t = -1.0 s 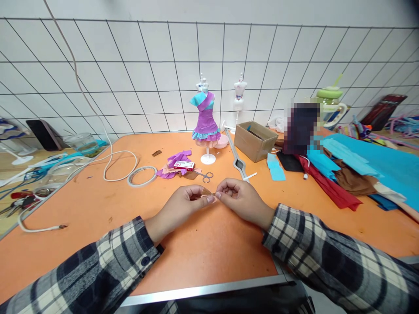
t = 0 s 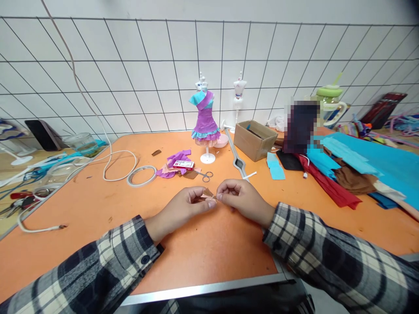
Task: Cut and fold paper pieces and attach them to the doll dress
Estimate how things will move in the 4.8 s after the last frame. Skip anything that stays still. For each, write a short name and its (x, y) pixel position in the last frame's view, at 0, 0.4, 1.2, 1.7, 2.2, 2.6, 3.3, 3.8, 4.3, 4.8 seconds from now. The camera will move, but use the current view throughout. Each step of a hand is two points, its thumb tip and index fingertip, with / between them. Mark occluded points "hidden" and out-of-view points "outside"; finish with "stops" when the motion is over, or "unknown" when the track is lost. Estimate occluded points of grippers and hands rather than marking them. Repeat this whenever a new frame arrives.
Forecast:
left hand: (216, 204)/(213, 207) (214, 198)/(212, 202) (216, 199)/(213, 204) (216, 199)/(210, 204) (216, 198)/(213, 204) (212, 193)/(210, 196) (213, 194)/(210, 196) (213, 194)/(210, 195) (215, 196)/(214, 188) (218, 202)/(214, 186)
right hand: (217, 197)/(218, 200) (219, 196)/(215, 196) (219, 196)/(215, 197) (219, 197)/(217, 198) (217, 195)/(216, 194) (214, 193)/(214, 196) (213, 196)/(214, 197) (215, 194)/(215, 192) (218, 185)/(220, 188) (214, 195)/(216, 196)

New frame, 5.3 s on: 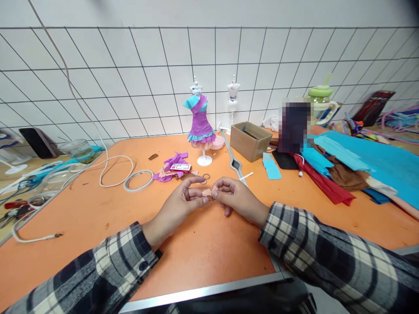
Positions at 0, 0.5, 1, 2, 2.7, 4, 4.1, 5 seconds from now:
small peach and brown paper piece: (208, 193) (208, 194) (208, 191) (202, 221) (208, 212) (210, 209) (208, 205) (198, 190)
small metal scissors: (202, 176) (202, 176) (202, 176) (202, 176) (202, 176) (202, 176) (202, 176) (219, 183)
left hand: (211, 199)/(205, 181) (210, 198)/(204, 181) (211, 200)/(210, 192) (210, 199)/(205, 178) (206, 189)/(204, 190) (212, 205)/(211, 210) (209, 200)/(208, 206) (200, 189)/(198, 191)
right hand: (210, 194)/(214, 193) (210, 198)/(210, 189) (209, 196)/(218, 188) (213, 200)/(211, 199) (210, 204)/(207, 205) (213, 201)/(210, 203) (217, 192)/(210, 192) (226, 190)/(222, 186)

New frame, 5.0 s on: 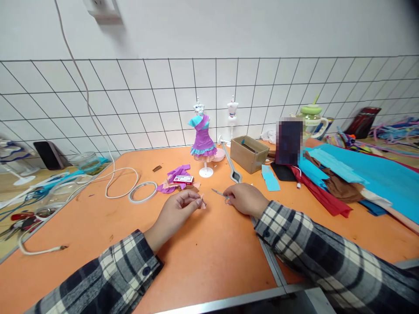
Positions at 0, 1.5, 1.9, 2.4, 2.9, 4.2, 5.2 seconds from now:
small peach and brown paper piece: (202, 201) (199, 201) (208, 214) (177, 192) (183, 188) (183, 187) (206, 209)
small metal scissors: (221, 194) (250, 176) (265, 190) (197, 176) (199, 178) (217, 185) (217, 220)
left hand: (204, 201)/(201, 202) (202, 199)/(199, 201) (209, 215)/(209, 218) (176, 194)/(175, 195) (182, 189)/(182, 192) (183, 187)/(182, 189) (208, 210)/(205, 210)
right hand: (227, 201)/(224, 197) (250, 189)/(251, 187) (269, 195)/(266, 197) (199, 179)/(197, 177) (203, 184)/(200, 183) (216, 197)/(219, 190) (216, 240)/(219, 222)

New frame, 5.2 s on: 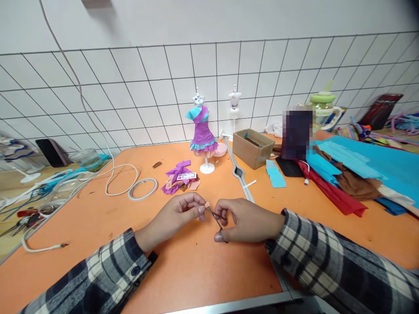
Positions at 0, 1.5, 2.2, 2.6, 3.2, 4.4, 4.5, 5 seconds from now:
left hand: (208, 209)/(205, 209) (210, 215)/(202, 219) stops
right hand: (216, 241)/(219, 222) (217, 244)/(222, 228) (218, 246)/(223, 230) (218, 246)/(224, 231) (218, 245)/(222, 230) (218, 245)/(220, 229) stops

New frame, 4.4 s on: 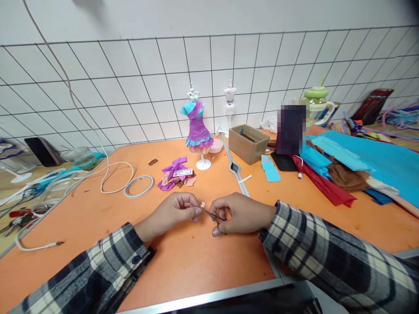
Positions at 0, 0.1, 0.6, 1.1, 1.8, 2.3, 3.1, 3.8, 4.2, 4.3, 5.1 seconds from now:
small peach and brown paper piece: (202, 208) (202, 208) (202, 208) (199, 204) hidden hidden hidden hidden (205, 197) (203, 196) (201, 193)
small metal scissors: (214, 216) (214, 217) (215, 216) (218, 202) (219, 206) (217, 212) stops
left hand: (205, 212)/(196, 214) (205, 212)/(196, 215) (206, 212)/(197, 216) (202, 201)/(198, 206) (214, 232)/(218, 239) (213, 237)/(217, 245) (217, 223)/(220, 223) (215, 216)/(217, 218) (206, 197)/(208, 199) (202, 196)/(205, 197) (206, 199)/(204, 186)
right hand: (213, 238)/(215, 223) (212, 239)/(216, 224) (215, 236)/(215, 223) (219, 217)/(220, 200) (222, 223)/(220, 202) (219, 195)/(212, 191) (268, 136)/(262, 131) (268, 142)/(256, 135) (229, 168)/(224, 166) (211, 189)/(207, 185) (207, 194)/(211, 187)

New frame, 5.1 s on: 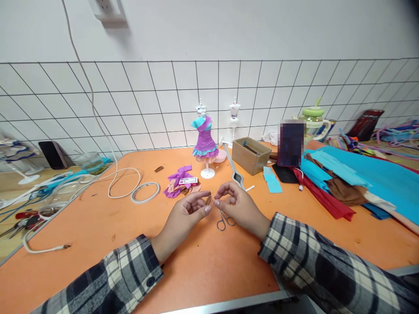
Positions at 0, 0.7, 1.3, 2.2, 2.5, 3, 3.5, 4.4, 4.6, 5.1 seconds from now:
small peach and brown paper piece: (208, 201) (212, 204) (211, 209) (213, 213) (212, 210) (214, 213) (213, 211) (209, 206) stops
left hand: (213, 207)/(211, 194) (212, 207)/(209, 212) (211, 208)/(211, 208) (212, 209)/(211, 213) (210, 206)/(211, 210) (212, 208)/(214, 212) (212, 207)/(213, 212) (210, 205)/(210, 208) (211, 206)/(211, 209) (210, 204)/(208, 190)
right hand: (214, 202)/(217, 195) (212, 204)/(217, 204) (210, 212)/(215, 212) (214, 207)/(214, 207) (213, 206)/(216, 207) (215, 207)/(215, 207) (215, 207)/(214, 201) (213, 204)/(215, 205) (213, 206)/(215, 206) (218, 200)/(218, 193)

